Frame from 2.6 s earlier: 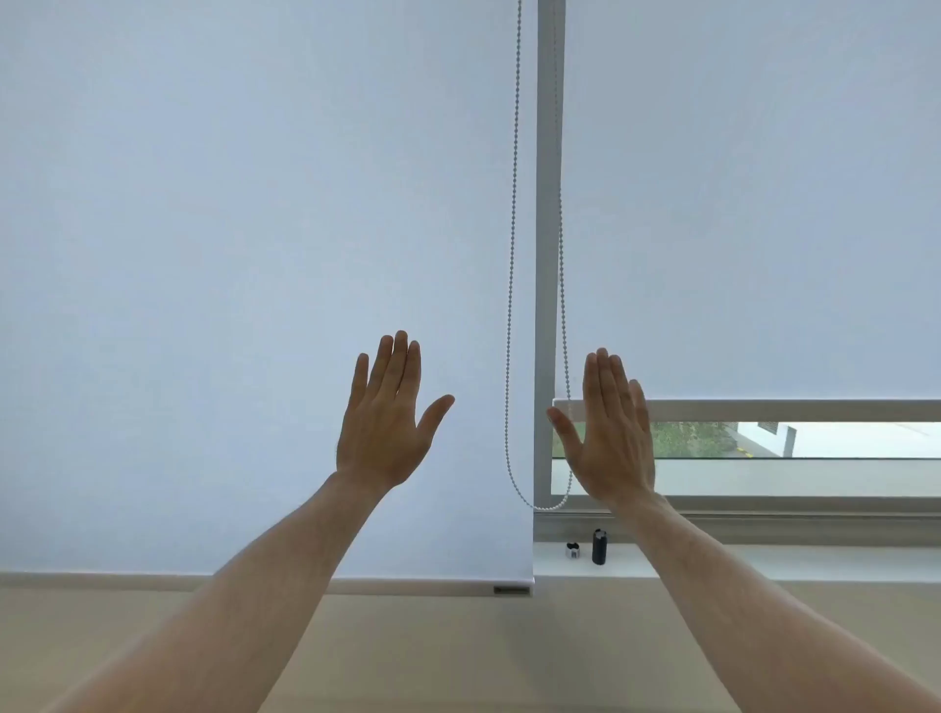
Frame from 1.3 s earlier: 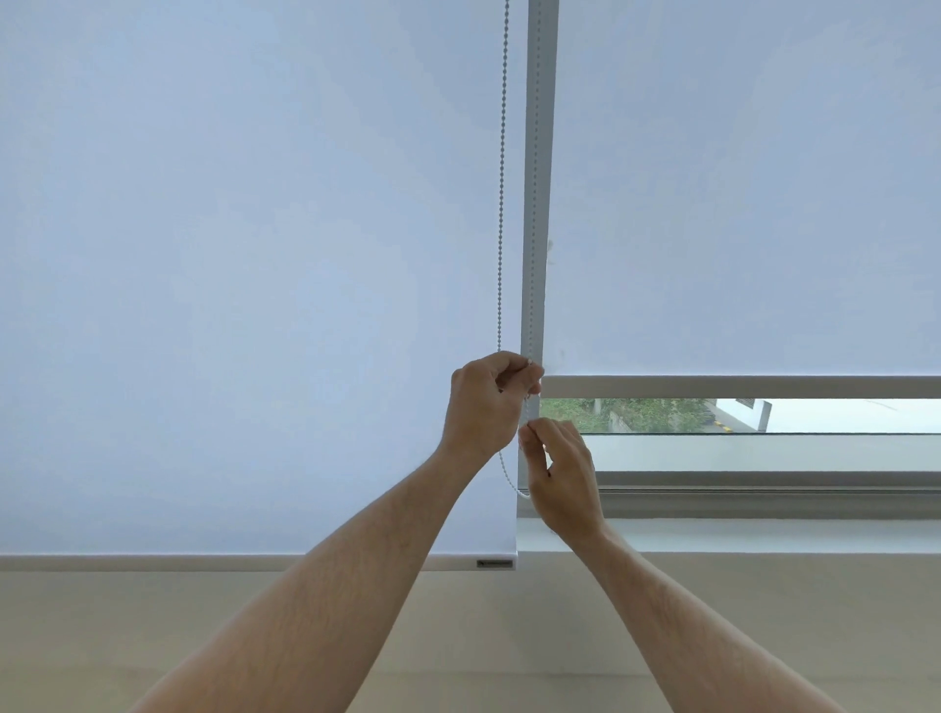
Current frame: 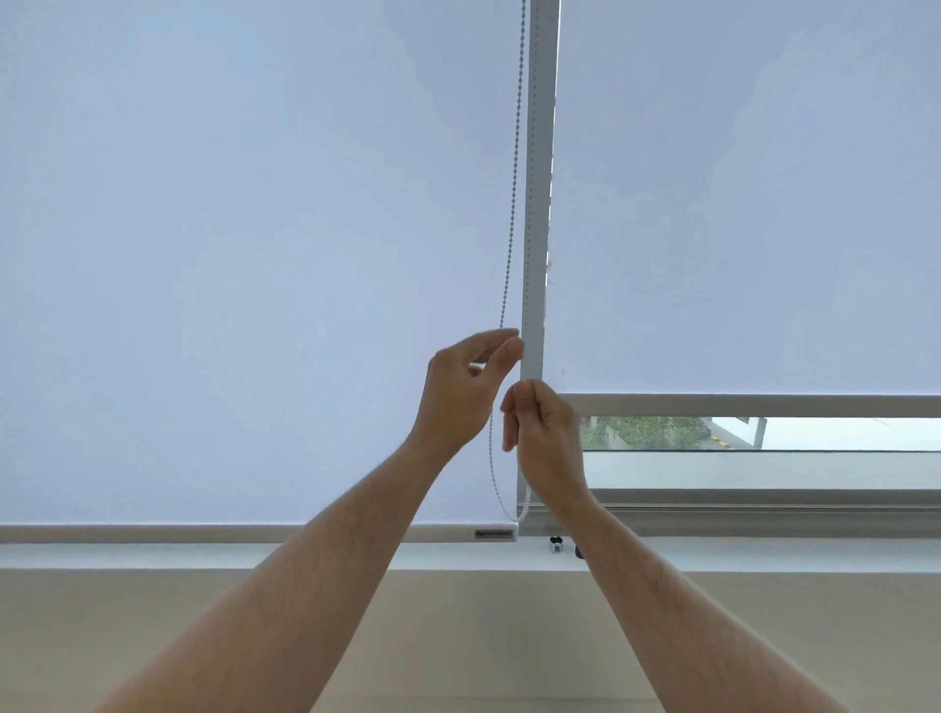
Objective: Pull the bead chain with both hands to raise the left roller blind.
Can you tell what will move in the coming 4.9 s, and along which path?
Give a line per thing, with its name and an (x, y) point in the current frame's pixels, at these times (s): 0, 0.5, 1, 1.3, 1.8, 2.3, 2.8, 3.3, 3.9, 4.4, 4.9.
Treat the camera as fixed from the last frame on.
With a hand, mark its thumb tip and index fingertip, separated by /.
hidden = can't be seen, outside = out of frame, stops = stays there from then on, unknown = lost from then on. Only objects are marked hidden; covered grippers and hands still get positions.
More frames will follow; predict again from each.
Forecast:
white bead chain: (507, 279) (512, 281) (504, 255) (521, 250) (515, 239) (525, 228) (530, 222) (519, 220) (521, 216) (524, 234) (508, 218)
white roller blind: (262, 271) (252, 264) (260, 225) (265, 209) (268, 182) (255, 157) (238, 123) (252, 102) (246, 71) (266, 65) (266, 41)
left hand: (518, 341)/(524, 336) (516, 351)/(519, 361) (524, 413)/(529, 423) (501, 356)/(504, 346) (521, 304)/(522, 308) (525, 367)/(529, 372) (477, 294)/(490, 309) (524, 304)/(526, 317) (526, 380)/(528, 394) (499, 297)/(511, 303) (513, 302)/(518, 310)
right hand: (522, 390)/(505, 416) (553, 373)/(515, 388) (525, 290)/(505, 307) (531, 326)/(516, 350) (515, 391)/(500, 416) (527, 244)/(501, 262) (532, 305)/(515, 330) (519, 379)/(505, 406) (527, 249)/(505, 264) (525, 309)/(509, 339) (529, 366)/(502, 388)

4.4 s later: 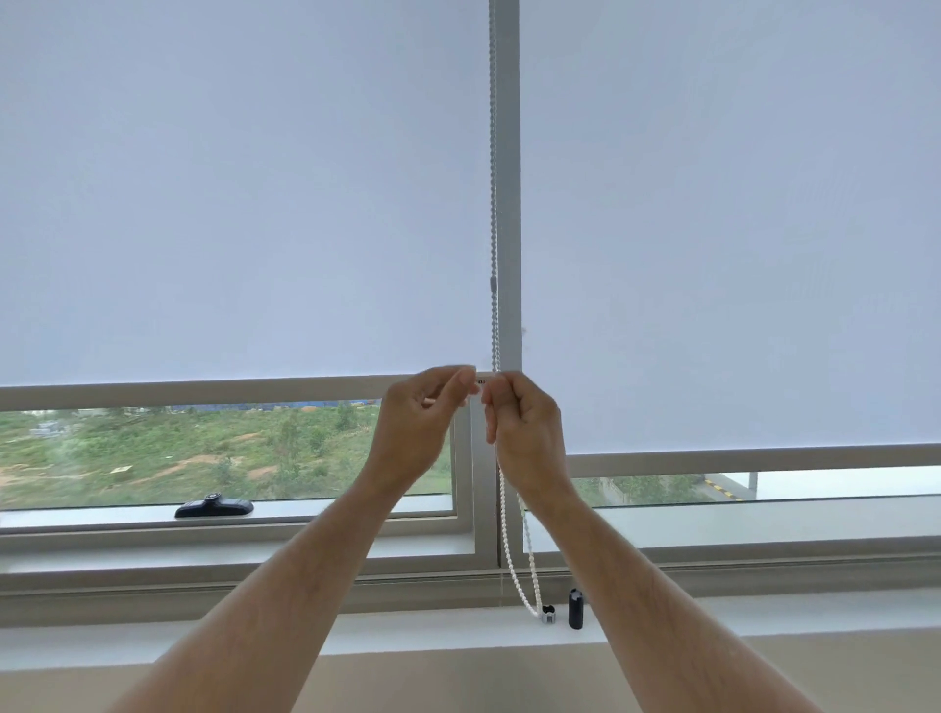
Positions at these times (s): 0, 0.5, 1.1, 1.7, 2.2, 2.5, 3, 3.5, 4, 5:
white bead chain: (494, 309) (478, 294) (504, 283) (501, 301) (493, 293) (499, 287) (507, 299) (502, 296) (501, 295) (500, 255)
white roller blind: (247, 200) (248, 179) (239, 157) (246, 138) (226, 108) (220, 95) (246, 81) (233, 56) (215, 21) outside
left hand: (472, 368)/(484, 373) (486, 371)/(491, 379) (509, 440)/(513, 450) (496, 327)/(506, 329) (494, 354)/(499, 364) (502, 400)/(506, 412) (475, 371)/(489, 389) (501, 348)/(508, 356) (509, 419)/(515, 432) (503, 270)/(511, 279)
right hand: (498, 378)/(484, 408) (505, 433)/(479, 455) (500, 311)/(482, 345) (495, 393)/(480, 421) (540, 361)/(492, 383) (508, 282)/(480, 303) (514, 351)/(501, 376) (504, 416)/(487, 445) (510, 283)/(485, 301) (497, 373)/(482, 398)

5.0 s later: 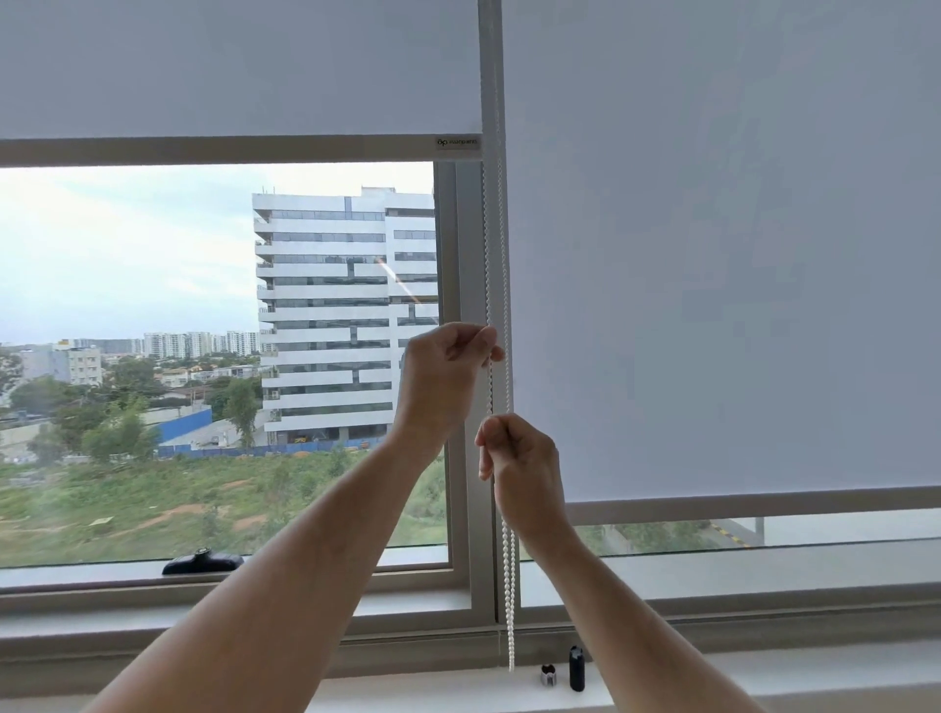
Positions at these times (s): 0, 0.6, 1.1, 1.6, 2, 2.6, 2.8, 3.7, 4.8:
white bead chain: (490, 316) (489, 296) (500, 218) (475, 203) (485, 184) (481, 150) (489, 158) (474, 179) (476, 166)
white roller blind: (241, 81) outside outside outside outside outside outside outside outside
left hand: (492, 330)/(500, 339) (493, 394)/(497, 403) (502, 397)/(507, 413) (476, 228)/(491, 248) (483, 245)/(492, 258) (501, 345)/(503, 364) (490, 324)/(503, 349) (481, 239)/(485, 263) (463, 189)/(487, 221)
right hand: (489, 426)/(475, 451) (509, 304)/(481, 332) (501, 256)/(477, 275) (480, 324)/(458, 347) (511, 287)/(469, 314) (493, 182)/(468, 211) (496, 189)/(470, 219) (496, 261)/(470, 315) (483, 251)/(467, 289)

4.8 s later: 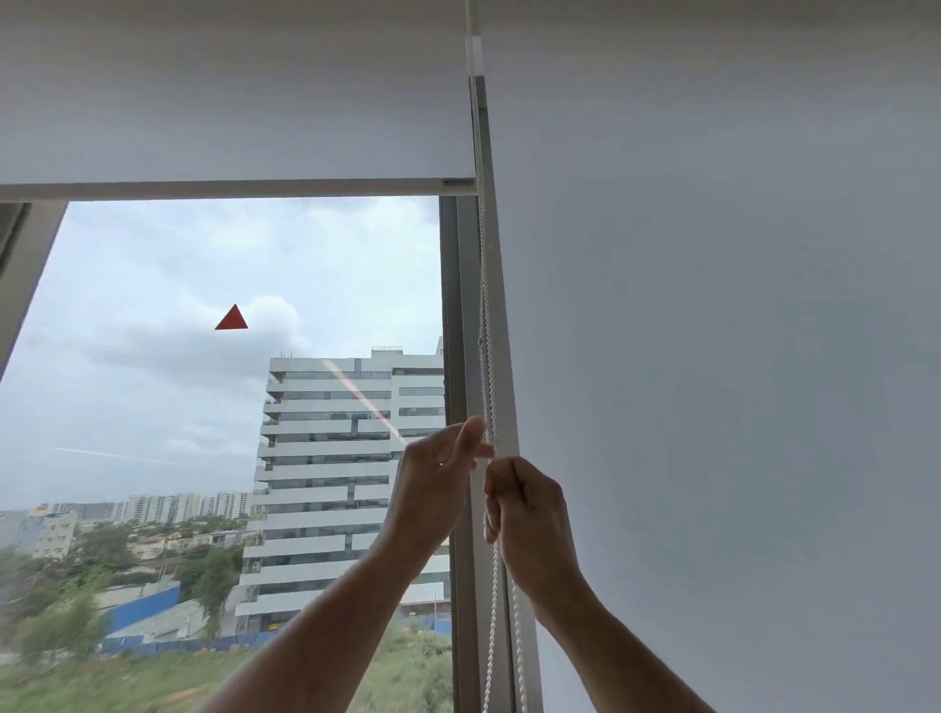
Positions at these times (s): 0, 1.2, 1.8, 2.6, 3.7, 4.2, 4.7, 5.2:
white bead chain: (490, 390) (495, 358) (489, 357) (492, 338) (484, 315) (486, 318) (494, 309) (485, 284)
white roller blind: (238, 100) (198, 51) (192, 32) outside outside outside outside outside
left hand: (481, 417)/(502, 441) (523, 517)/(531, 549) (487, 384)/(506, 397) (522, 471)/(516, 481) (495, 378)/(505, 395) (505, 424)/(511, 447) (466, 374)/(487, 403) (487, 316)/(498, 336)
right hand: (498, 465)/(484, 504) (506, 394)/(483, 406) (497, 473)/(481, 509) (505, 346)/(486, 381) (485, 444)/(468, 476) (504, 322)/(474, 357) (500, 340)/(483, 376) (490, 418)/(477, 453)

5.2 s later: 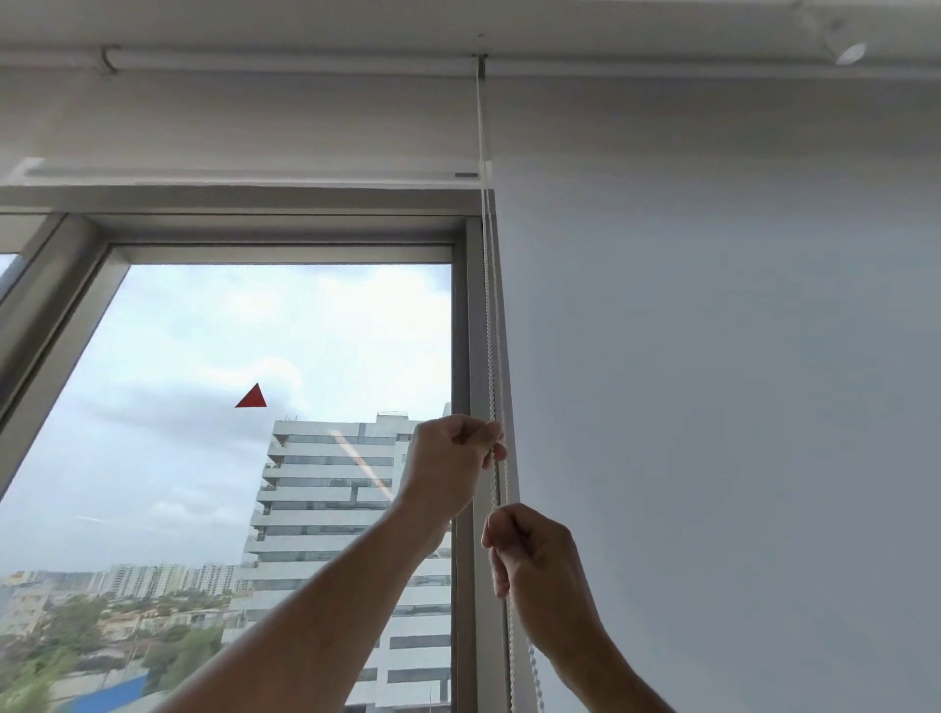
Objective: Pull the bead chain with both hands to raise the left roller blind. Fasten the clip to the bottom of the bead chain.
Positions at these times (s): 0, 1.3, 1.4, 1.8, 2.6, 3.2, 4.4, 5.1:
white bead chain: (493, 397) (495, 394) (493, 403) (496, 499) outside outside outside outside
left hand: (494, 423)/(504, 442) (519, 559)/(522, 551) (519, 571)/(521, 550) (516, 643)/(521, 617) outside outside outside outside
right hand: (495, 522)/(483, 559) (504, 435)/(487, 456) (495, 450)/(483, 457) (497, 558)/(490, 546) outside outside outside outside

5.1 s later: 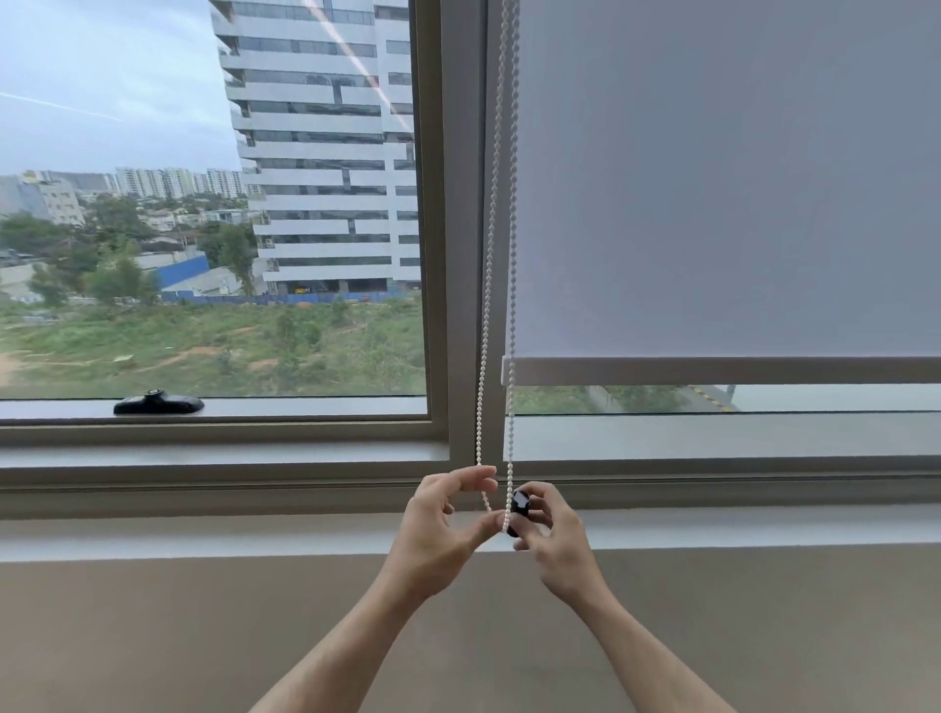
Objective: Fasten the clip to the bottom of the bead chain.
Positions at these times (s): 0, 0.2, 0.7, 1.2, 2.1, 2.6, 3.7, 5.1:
white bead chain: (512, 279) (512, 270) (506, 286) (521, 288) (507, 294) (492, 308) (478, 310) (454, 306)
black oblong chain clip body: (518, 510) (502, 512) (491, 517) (476, 521) (464, 515) (460, 511) (447, 511) (433, 487)
small black and white clip insert: (522, 522) (522, 522) (522, 522) (522, 522) (522, 522) (522, 522) (507, 505) (435, 477)
left hand: (508, 516)/(498, 470) (507, 520)/(497, 472) (499, 532)/(486, 480) (497, 539)/(487, 483) (490, 539)/(476, 479) (484, 535)/(471, 476) (470, 535)/(458, 479) (462, 512)/(454, 461)
right hand: (510, 519)/(511, 501) (493, 518)/(494, 499) (481, 529)/(480, 503) (471, 536)/(472, 506) (466, 546)/(484, 501) (530, 530)/(539, 509) (505, 505)/(506, 498) (450, 484)/(424, 458)

